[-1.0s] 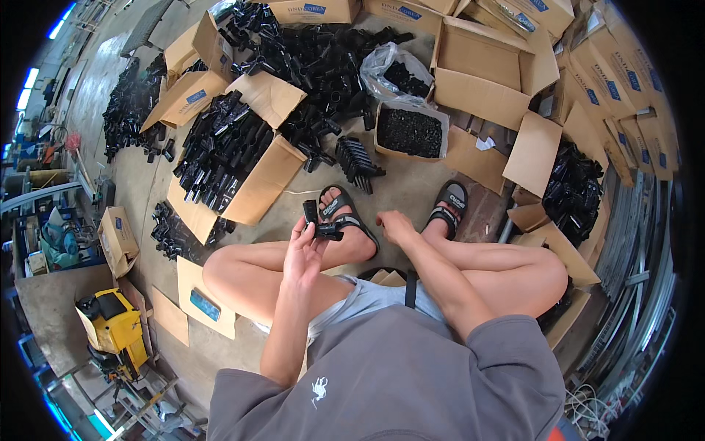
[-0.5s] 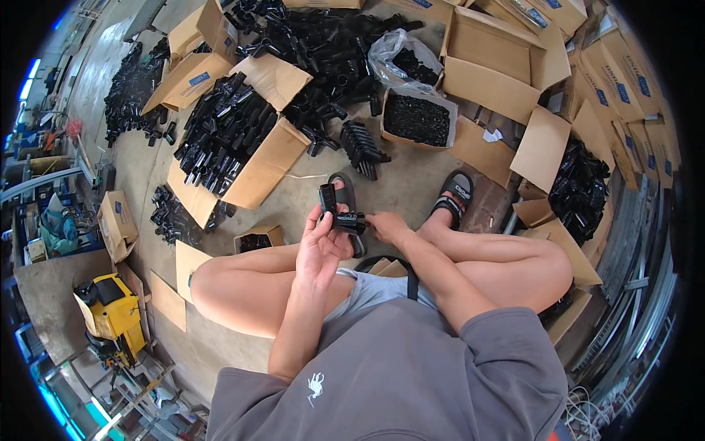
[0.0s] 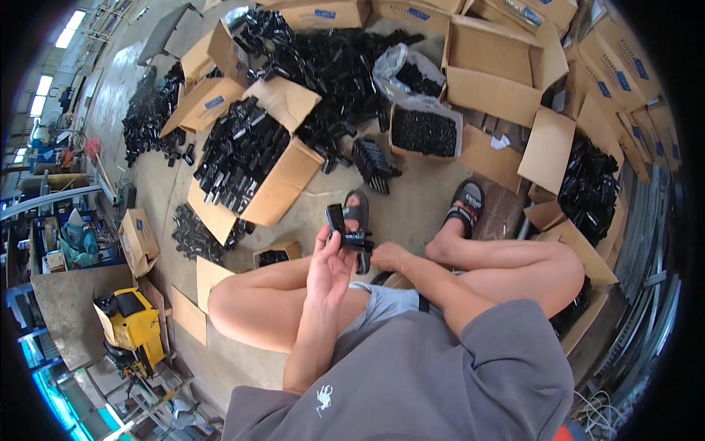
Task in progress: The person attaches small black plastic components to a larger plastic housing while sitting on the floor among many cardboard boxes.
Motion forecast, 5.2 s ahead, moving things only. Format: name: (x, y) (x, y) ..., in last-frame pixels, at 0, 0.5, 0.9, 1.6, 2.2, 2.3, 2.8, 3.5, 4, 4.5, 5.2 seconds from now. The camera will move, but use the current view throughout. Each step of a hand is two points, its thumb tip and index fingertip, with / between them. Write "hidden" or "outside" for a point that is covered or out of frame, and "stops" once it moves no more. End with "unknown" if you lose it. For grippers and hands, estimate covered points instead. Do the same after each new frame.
black plastic housing: (346, 234) (338, 204) (363, 77) (402, 80) (402, 84) (403, 83) (409, 83) (409, 85) (409, 85) (405, 81) (412, 85)
small black plastic insert: hidden hidden (414, 79) (415, 94) (414, 96) (414, 96) hidden hidden hidden hidden hidden
left hand: (332, 236)/(328, 223) (327, 211)/(319, 194) (347, 79)/(346, 58) (409, 97)/(392, 74) (409, 99)/(392, 75) (409, 100)/(392, 74) (411, 102)/(395, 75) (416, 104)/(400, 80) (416, 103)/(401, 79) (413, 100)/(398, 76) (416, 100)/(404, 77)
right hand: (380, 265)/(381, 264) (377, 171)/(377, 173) (425, 88)/(425, 71) (421, 97)/(417, 88) (420, 101)/(417, 93) (420, 101)/(417, 93) (423, 103)/(421, 94) stops

